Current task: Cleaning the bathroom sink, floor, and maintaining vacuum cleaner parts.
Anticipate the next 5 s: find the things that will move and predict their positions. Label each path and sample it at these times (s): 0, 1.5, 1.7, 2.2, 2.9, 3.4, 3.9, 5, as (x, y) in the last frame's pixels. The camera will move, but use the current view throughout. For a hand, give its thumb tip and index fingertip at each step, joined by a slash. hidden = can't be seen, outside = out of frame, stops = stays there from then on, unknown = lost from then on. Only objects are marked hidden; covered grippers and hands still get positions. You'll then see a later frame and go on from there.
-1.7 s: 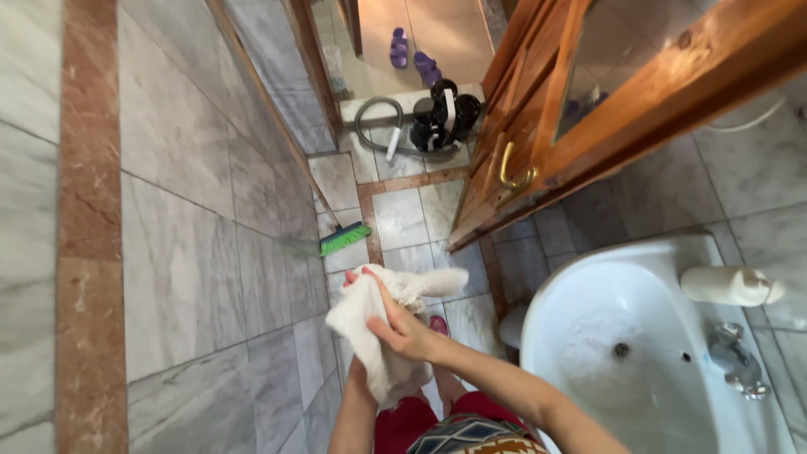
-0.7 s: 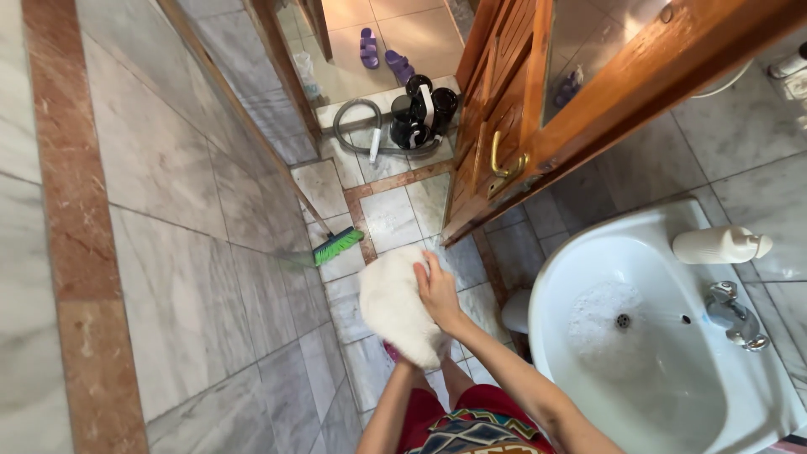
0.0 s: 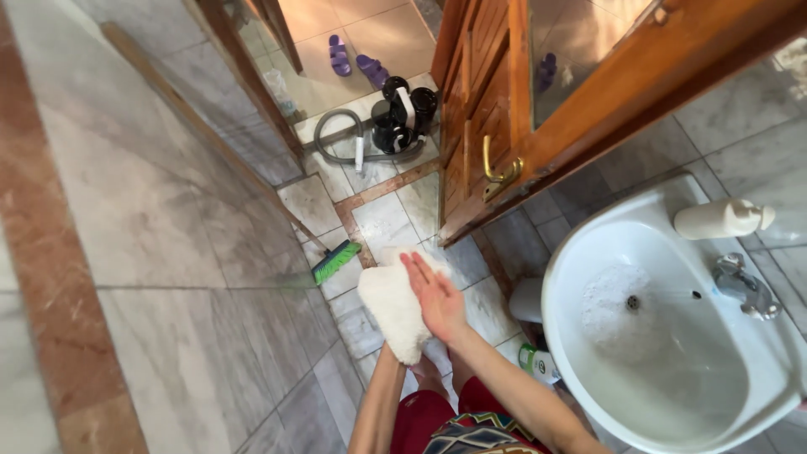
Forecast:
white towel: (397, 304) (468, 178) (471, 208) (476, 212) (476, 212) (476, 212) (476, 212) hidden
left hand: (404, 285)/(406, 268) (502, 154)/(494, 144) (500, 163)/(497, 171) (417, 178)/(417, 170) (357, 136)/(358, 139) (370, 85)/(368, 86) (412, 90)/(412, 85) (418, 91)/(417, 93)
right hand: (413, 293)/(407, 270) (482, 210)/(505, 187) (482, 211)/(498, 189) (401, 262)/(396, 270) (399, 148)/(394, 153) (416, 122)/(414, 134) (427, 107)/(441, 115) (420, 94)/(422, 99)

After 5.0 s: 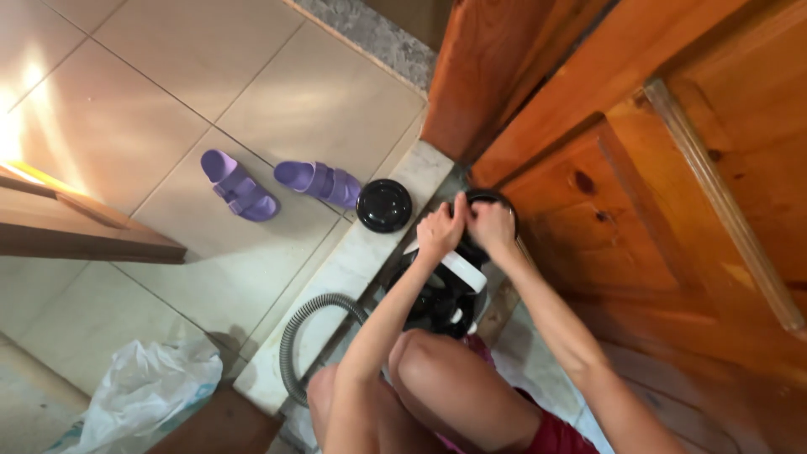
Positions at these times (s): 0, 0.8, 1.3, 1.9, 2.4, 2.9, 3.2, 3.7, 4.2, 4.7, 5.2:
dark translucent vacuum dust container: (482, 224) (482, 224) (482, 224) (482, 224) (482, 224) (482, 224) (482, 224) (471, 234) (466, 231) (459, 222) (460, 229)
black round vacuum filter insert: (489, 213) (520, 230) (537, 304) (510, 302) (503, 307) stops
left hand: (456, 203)/(449, 202) (428, 192)/(425, 192) (445, 219)/(437, 202) (441, 219)/(436, 213) (442, 216)/(434, 201) (437, 210)/(439, 214) (443, 216)/(441, 214) (457, 208)/(450, 208) (467, 220)/(433, 205) (456, 234)/(422, 216) (437, 225)/(427, 225)
right hand: (462, 205)/(469, 211) (524, 197)/(532, 220) (562, 295)/(555, 314) (522, 298)/(515, 304) (481, 249)/(483, 236) (482, 244)/(481, 246) (486, 248)/(488, 250) (477, 254)/(501, 249) (474, 226)/(479, 231) (467, 231)/(467, 231) (478, 252)/(478, 248)

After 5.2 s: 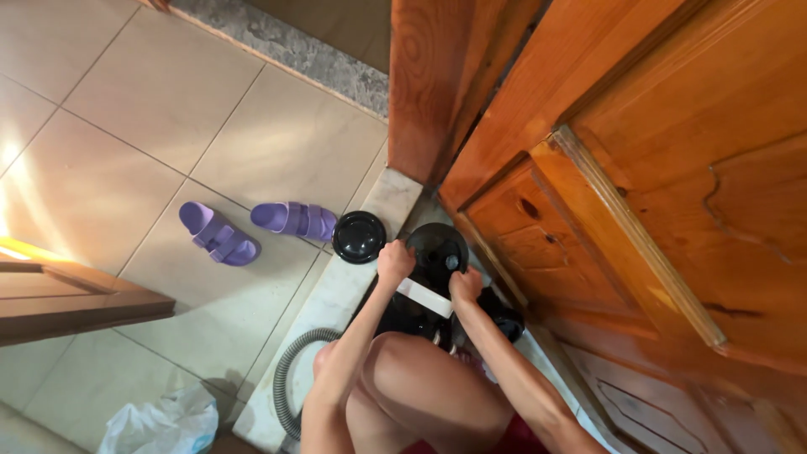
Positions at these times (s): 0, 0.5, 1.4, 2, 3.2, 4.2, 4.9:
dark translucent vacuum dust container: (435, 255) (436, 250) (432, 257) (437, 253) (442, 245) (453, 242) outside
black round vacuum filter insert: (503, 320) (503, 320) (503, 320) (503, 320) (482, 325) (519, 359) hidden
left hand: (414, 252)/(405, 253) (417, 248)/(409, 243) (411, 243)/(409, 239) (417, 232)/(414, 233) (413, 232)/(409, 217) (398, 241)/(389, 218) outside/(600, 450)
right hand: (459, 274)/(459, 270) (463, 269)/(462, 274) (451, 277)/(451, 282) (465, 272)/(461, 275) (498, 340)/(478, 311) (538, 403)/(505, 376) unknown

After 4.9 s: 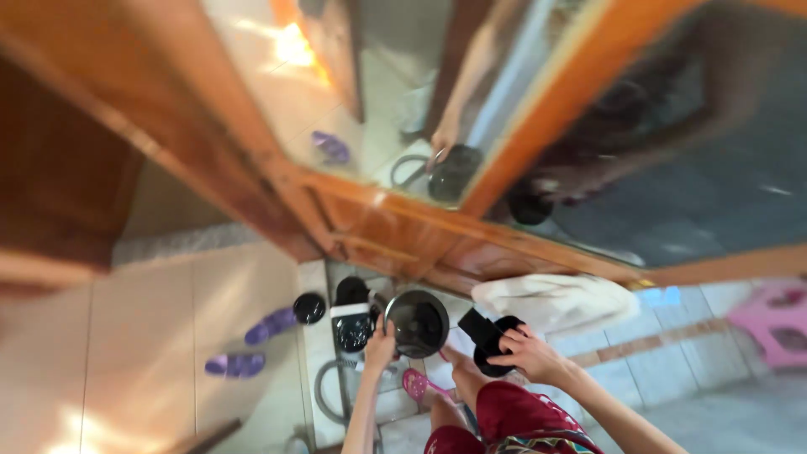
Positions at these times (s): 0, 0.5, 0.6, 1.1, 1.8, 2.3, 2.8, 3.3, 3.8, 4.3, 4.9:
dark translucent vacuum dust container: (416, 324) (541, 389) (566, 400) (727, 345) (721, 197) (712, 184) (692, 183) (694, 179) (683, 171) (678, 171) (671, 171)
black round vacuum filter insert: (493, 343) (634, 412) (664, 418) outside (775, 158) (748, 111) (736, 106) (747, 101) stops
chrome faucet knob: hidden hidden hidden (704, 104) (704, 104) (704, 104) (704, 104) (704, 104) (684, 114) (688, 112) (718, 99)
left hand: (391, 319)/(383, 309) (531, 359)/(526, 343) (557, 368)/(553, 353) (717, 312)/(703, 296) (709, 182)/(685, 179) (694, 170)/(671, 171) (681, 180)/(654, 187) (682, 179)/(657, 183) (667, 173)/(653, 178) (662, 174)/(648, 178) (655, 175)/(638, 178)
right hand: (516, 365)/(491, 361) (645, 449)/(621, 420) (670, 452)/(652, 422) outside (778, 184)/(777, 160) (751, 131)/(747, 113) (748, 133)/(745, 116) (739, 122)/(741, 108) (674, 129)/(673, 117) (674, 121)/(669, 118) (688, 124)/(690, 107)

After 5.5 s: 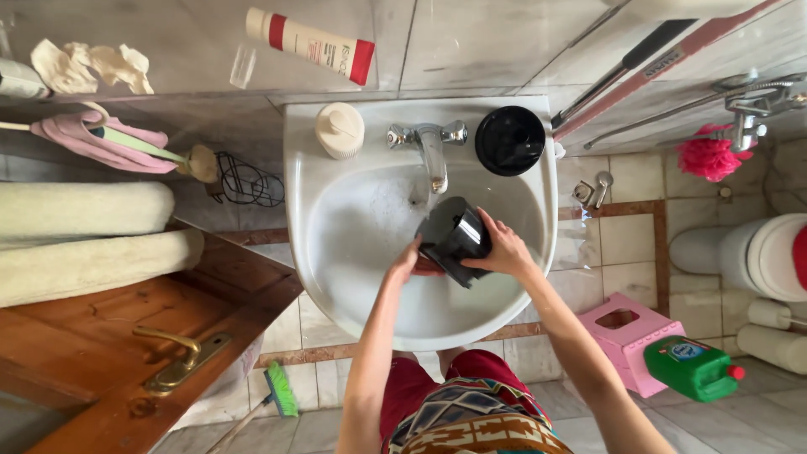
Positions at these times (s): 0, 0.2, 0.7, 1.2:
dark translucent vacuum dust container: (455, 240) (480, 258) (498, 270) (461, 235)
left hand: (419, 230)/(438, 251) (425, 235)/(457, 265) (437, 249)/(481, 288) (450, 248)/(429, 225)
right hand: (464, 264)/(481, 205) (477, 270)/(495, 220) (484, 268)/(517, 241) (469, 265)/(489, 217)

